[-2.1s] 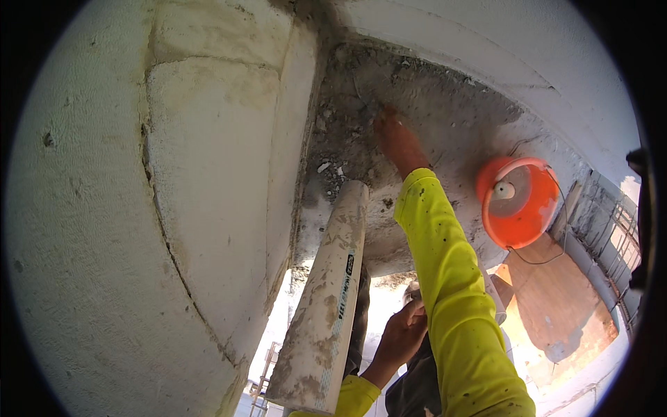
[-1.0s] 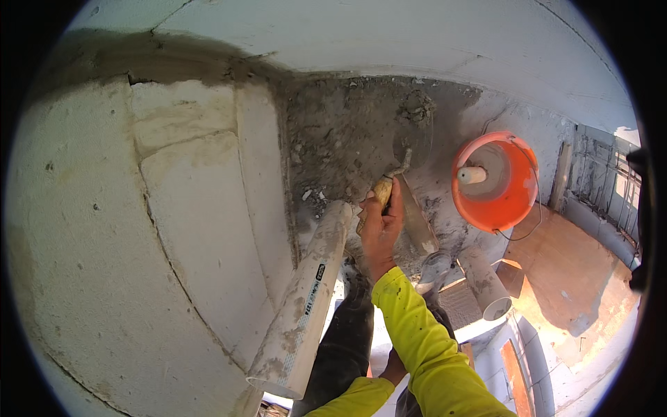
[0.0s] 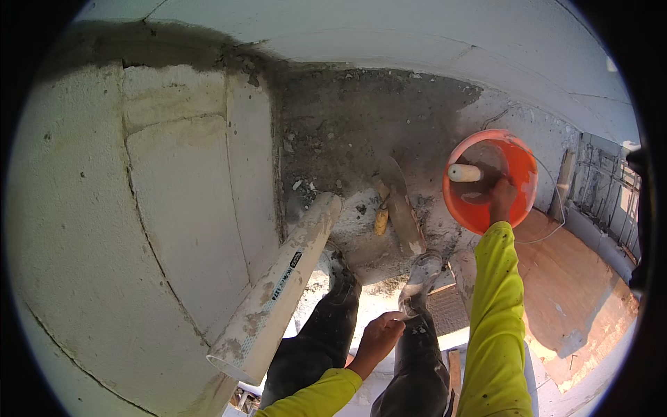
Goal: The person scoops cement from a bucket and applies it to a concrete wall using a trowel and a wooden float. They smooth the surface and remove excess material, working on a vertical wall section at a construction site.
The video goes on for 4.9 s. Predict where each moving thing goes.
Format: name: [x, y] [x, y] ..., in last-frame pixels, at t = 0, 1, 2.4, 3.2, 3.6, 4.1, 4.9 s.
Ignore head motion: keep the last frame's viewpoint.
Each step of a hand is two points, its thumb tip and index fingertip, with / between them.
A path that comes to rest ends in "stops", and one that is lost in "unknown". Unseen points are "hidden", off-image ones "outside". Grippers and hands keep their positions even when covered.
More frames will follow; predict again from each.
steel trowel with wooden handle: [385, 198] [394, 191] [223, 118] [282, 141] [335, 104] [320, 111] [350, 119]
left hand: [402, 324]/[402, 317] [389, 331]/[392, 325] [419, 311]/[424, 308] [396, 322]/[396, 312] [393, 320]/[398, 314] [396, 335]/[394, 322] [406, 340]/[405, 329]
right hand: [503, 172]/[498, 169] [379, 214]/[392, 208] [256, 158]/[263, 108] [302, 166]/[311, 136] [331, 143]/[350, 124] [309, 145]/[319, 127] [311, 150]/[332, 135]

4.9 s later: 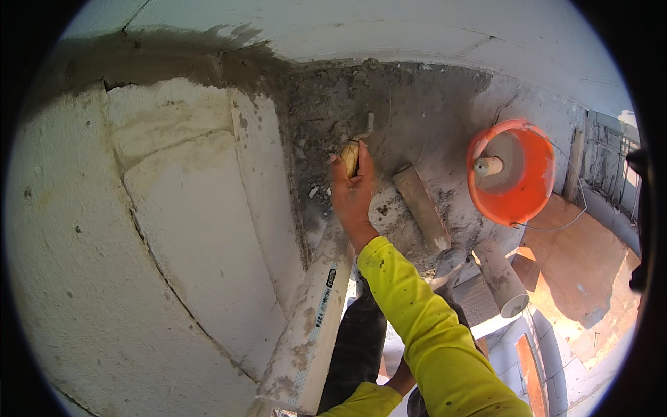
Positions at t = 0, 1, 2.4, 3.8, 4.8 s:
steel trowel with wooden handle: [366, 120] [245, 123] [314, 107] [223, 164] [53, 229]
left hand: [443, 339]/[440, 327] [452, 324]/[449, 312] [438, 329]/[435, 315] [401, 348]/[396, 334] [366, 386]/[349, 370]
right hand: [328, 156]/[348, 137] [280, 137]/[286, 139] [334, 144]/[337, 121] [273, 228]/[279, 194] [165, 203]/[189, 229]

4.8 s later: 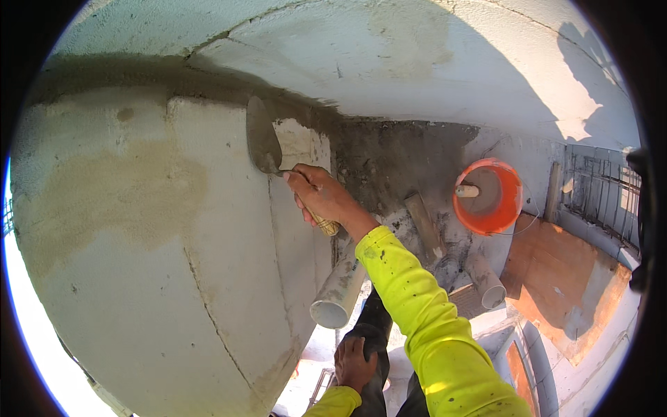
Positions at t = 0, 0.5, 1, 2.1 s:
steel trowel with wooden handle: [274, 165] [314, 164] [322, 171] [462, 243]
rectangular wooden float: [423, 224] [423, 224] [423, 224] [425, 243]
right hand: [294, 180]/[299, 197] [323, 166]/[326, 181] [328, 174]/[328, 186] [413, 264]/[436, 238]

